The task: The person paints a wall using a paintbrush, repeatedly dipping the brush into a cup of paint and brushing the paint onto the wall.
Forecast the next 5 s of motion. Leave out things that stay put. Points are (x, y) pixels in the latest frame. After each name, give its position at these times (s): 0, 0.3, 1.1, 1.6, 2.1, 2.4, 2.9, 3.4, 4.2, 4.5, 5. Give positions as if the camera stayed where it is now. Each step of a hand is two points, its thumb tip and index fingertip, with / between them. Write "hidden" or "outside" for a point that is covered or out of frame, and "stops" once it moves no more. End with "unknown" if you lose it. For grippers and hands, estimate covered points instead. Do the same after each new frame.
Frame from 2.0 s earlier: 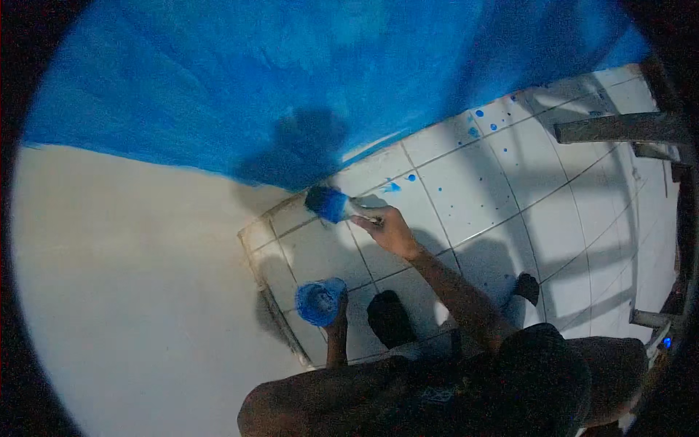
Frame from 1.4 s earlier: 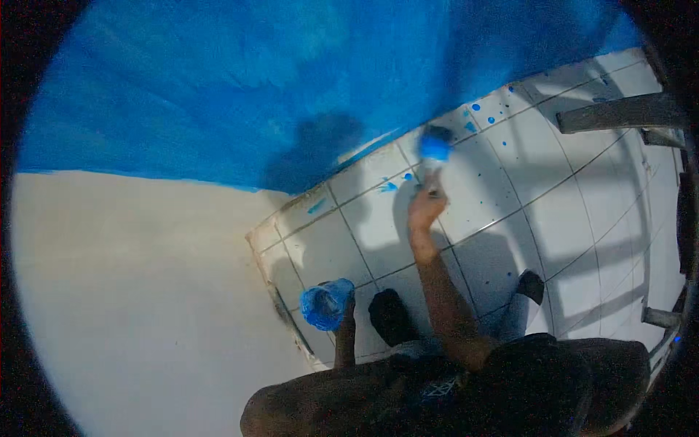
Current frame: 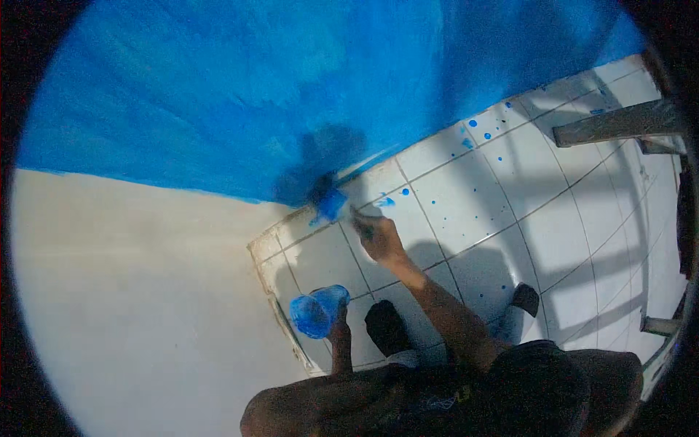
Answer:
paintbrush with orange-tipped handle: (340, 210) (455, 154) (393, 179) (374, 185) (251, 274) (250, 258) (292, 207) (323, 216) (388, 217) (394, 233) (410, 236)
plastic cup of blue paint: (318, 311) (320, 312) (313, 314) (272, 264) (282, 244) (277, 232) (297, 209) (296, 230) (318, 239) (344, 240) (328, 234)
left hand: (338, 309)/(320, 300) (343, 307)/(323, 297) (329, 307)/(314, 296) (271, 255)/(245, 246) (305, 256)/(245, 228) (306, 248)/(242, 215) (300, 212)/(267, 190) (298, 216)/(260, 194) (332, 267)/(302, 212) (346, 279)/(341, 226) (321, 257)/(306, 209)
right hand: (354, 223)/(355, 215) (442, 178)/(436, 181) (399, 197)/(393, 205) (389, 223)/(395, 192) (305, 276)/(253, 265) (296, 264)/(254, 248) (301, 210)/(311, 204) (331, 226)/(334, 208) (401, 241)/(401, 215) (408, 245)/(399, 225) (423, 239)/(432, 249)

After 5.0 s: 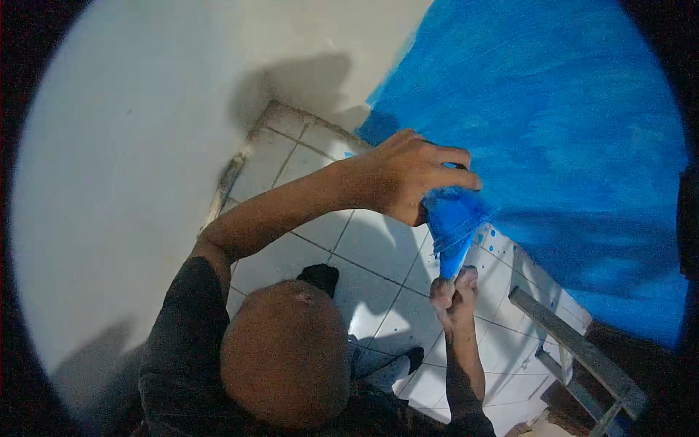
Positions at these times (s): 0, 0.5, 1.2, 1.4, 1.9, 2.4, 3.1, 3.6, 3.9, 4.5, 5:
paintbrush with orange-tipped handle: (452, 262) (461, 258) (449, 228) (429, 221) (391, 187) (353, 173) (394, 183) (388, 193) (589, 357) (562, 341) (563, 310)
plastic cup of blue paint: (455, 216) (453, 213) (335, 166) (285, 175) (274, 185) (278, 182) (277, 183) (275, 182) (326, 205) (398, 253) (398, 253)
left hand: (413, 214)/(469, 188) (417, 214)/(462, 180) (337, 201)/(336, 168) (295, 189)/(285, 177) (279, 196)/(270, 182) (259, 192)/(268, 181) (280, 194)/(271, 182) (286, 189)/(273, 176) (328, 221)/(321, 197) (335, 184)/(330, 163) outside
right hand: (466, 275)/(454, 283) (470, 272)/(465, 271) (454, 249)/(444, 254) (424, 242)/(412, 234) (389, 203)/(381, 202) (355, 196)/(353, 194) (387, 216)/(395, 206) (403, 213)/(408, 200) (572, 348)/(569, 330) (547, 353)/(540, 346) (545, 346)/(548, 331)

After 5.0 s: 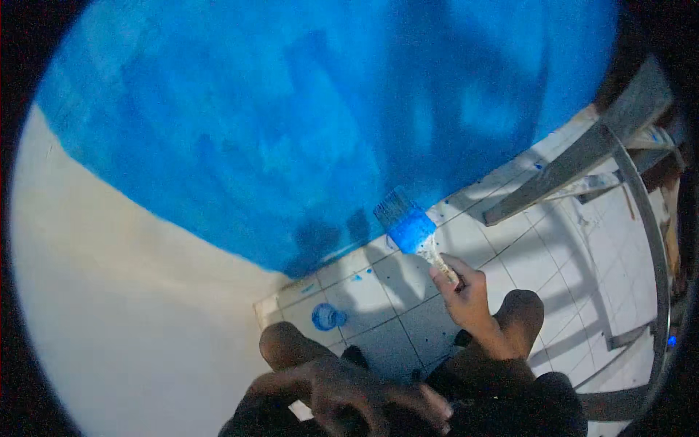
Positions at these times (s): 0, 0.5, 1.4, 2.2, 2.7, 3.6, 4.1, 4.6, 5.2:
paintbrush with orange-tipped handle: (418, 238) (425, 229) (423, 249) (399, 248) (401, 251) (392, 255) (389, 252) (380, 258) (390, 255)
left hand: (371, 436)/(404, 427) (357, 396)/(411, 411) (351, 382)/(401, 412) (341, 370)/(392, 405) (334, 370)/(386, 404) (320, 395)/(374, 411) (276, 407)/(318, 401) (324, 409)/(325, 401) (319, 340)/(297, 322)
right hand: (436, 270)/(437, 255) (431, 262)/(434, 255) (421, 268)/(431, 259) (407, 274)/(412, 262) (406, 278)/(411, 272) (400, 283)/(408, 273) (401, 278)/(411, 270) (393, 279)/(403, 277) (403, 280)/(413, 269)

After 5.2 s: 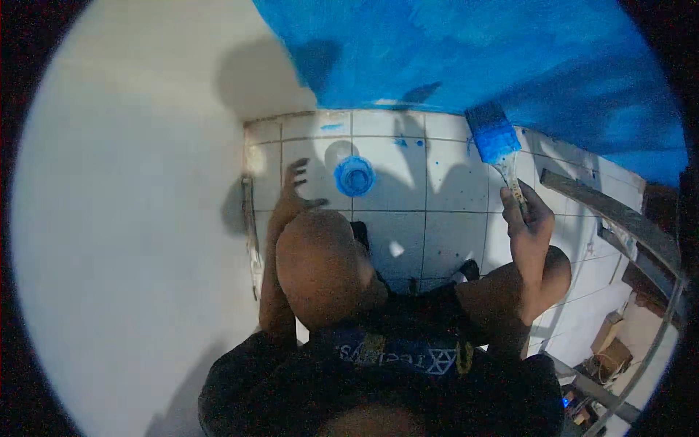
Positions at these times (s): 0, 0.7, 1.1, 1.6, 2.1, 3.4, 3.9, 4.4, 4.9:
paintbrush with orange-tipped handle: (501, 154) (601, 197) hidden (677, 236) hidden (603, 156) (557, 109) (564, 103) hidden
plastic cup of blue paint: (354, 176) (299, 89) outside (537, 68) (519, 44) (539, 74) (530, 89) (557, 97) (501, 38)
left hand: (327, 196)/(308, 164) (346, 104)/(299, 40) (494, 61)/outside (527, 89)/outside (511, 63)/outside (523, 72)/(500, 3) (520, 76)/(501, 14) (541, 85)/(523, 31) (500, 44)/outside
right hand: (507, 193)/(510, 184) (596, 255)/(622, 217) unknown

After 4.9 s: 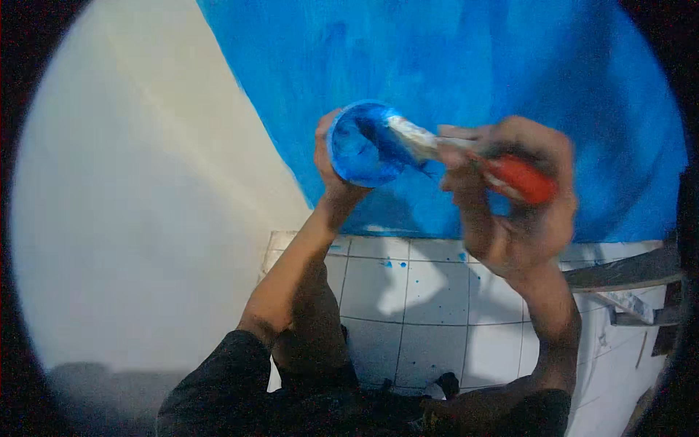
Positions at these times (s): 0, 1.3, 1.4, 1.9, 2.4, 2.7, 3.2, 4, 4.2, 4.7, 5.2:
paintbrush with orange-tipped handle: (413, 137) (390, 138) (386, 137) (415, 165) (447, 173) (423, 188) (425, 182) (430, 188) (425, 189) (435, 200) (450, 207)
plastic cup of blue paint: (368, 144) (379, 143) (378, 141) (397, 168) (414, 181) (417, 190) (416, 181) (418, 188) (415, 187) (415, 198) (430, 202)
left hand: (392, 150)/(354, 122) (391, 145)/(351, 116) (392, 144)/(353, 114) (402, 173)/(387, 136) (408, 223)/(417, 168) (407, 233)/(413, 171) (409, 207)/(411, 158) (405, 211)/(418, 160) (405, 213)/(413, 161) (405, 209)/(420, 171) (422, 218)/(437, 175)
right hand: (444, 159)/(481, 124) (431, 110)/(442, 110) (430, 117)/(444, 118) (468, 158)/(492, 151) (500, 183)/(524, 176) (454, 194)/(457, 184) (448, 180)/(453, 179) (447, 194)/(451, 193) (451, 213)/(455, 187) (456, 204)/(453, 210) (453, 213)/(454, 207)

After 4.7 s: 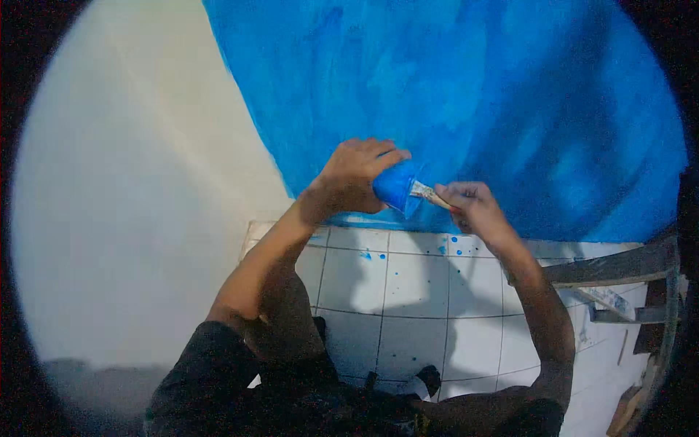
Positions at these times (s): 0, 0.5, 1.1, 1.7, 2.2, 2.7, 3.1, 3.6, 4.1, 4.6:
paintbrush with orange-tipped handle: (418, 190) (433, 197) (425, 192) (444, 207) (459, 207) (462, 208) (448, 204) (434, 156) (471, 117) (467, 110)
plastic cup of blue paint: (398, 187) (413, 192) (415, 190) (417, 208) (420, 205) (418, 207) (405, 198) (389, 162) (375, 151) (367, 157)
left hand: (386, 198)/(404, 160) (404, 208)/(421, 164) (405, 199)/(414, 160) (404, 231)/(418, 177) (404, 230)/(421, 177) (403, 234)/(421, 178) (394, 224)/(409, 166) (386, 196)/(375, 134) (381, 186)/(369, 130) (389, 197)/(353, 126)
right hand: (439, 195)/(436, 200) (436, 204)/(437, 197) (446, 200)/(446, 195) (456, 217)/(463, 209) (461, 216)/(466, 207) (464, 217)/(467, 211) (460, 206)/(462, 216) (456, 167)/(470, 189) (491, 133)/(477, 151) (493, 125)/(485, 159)

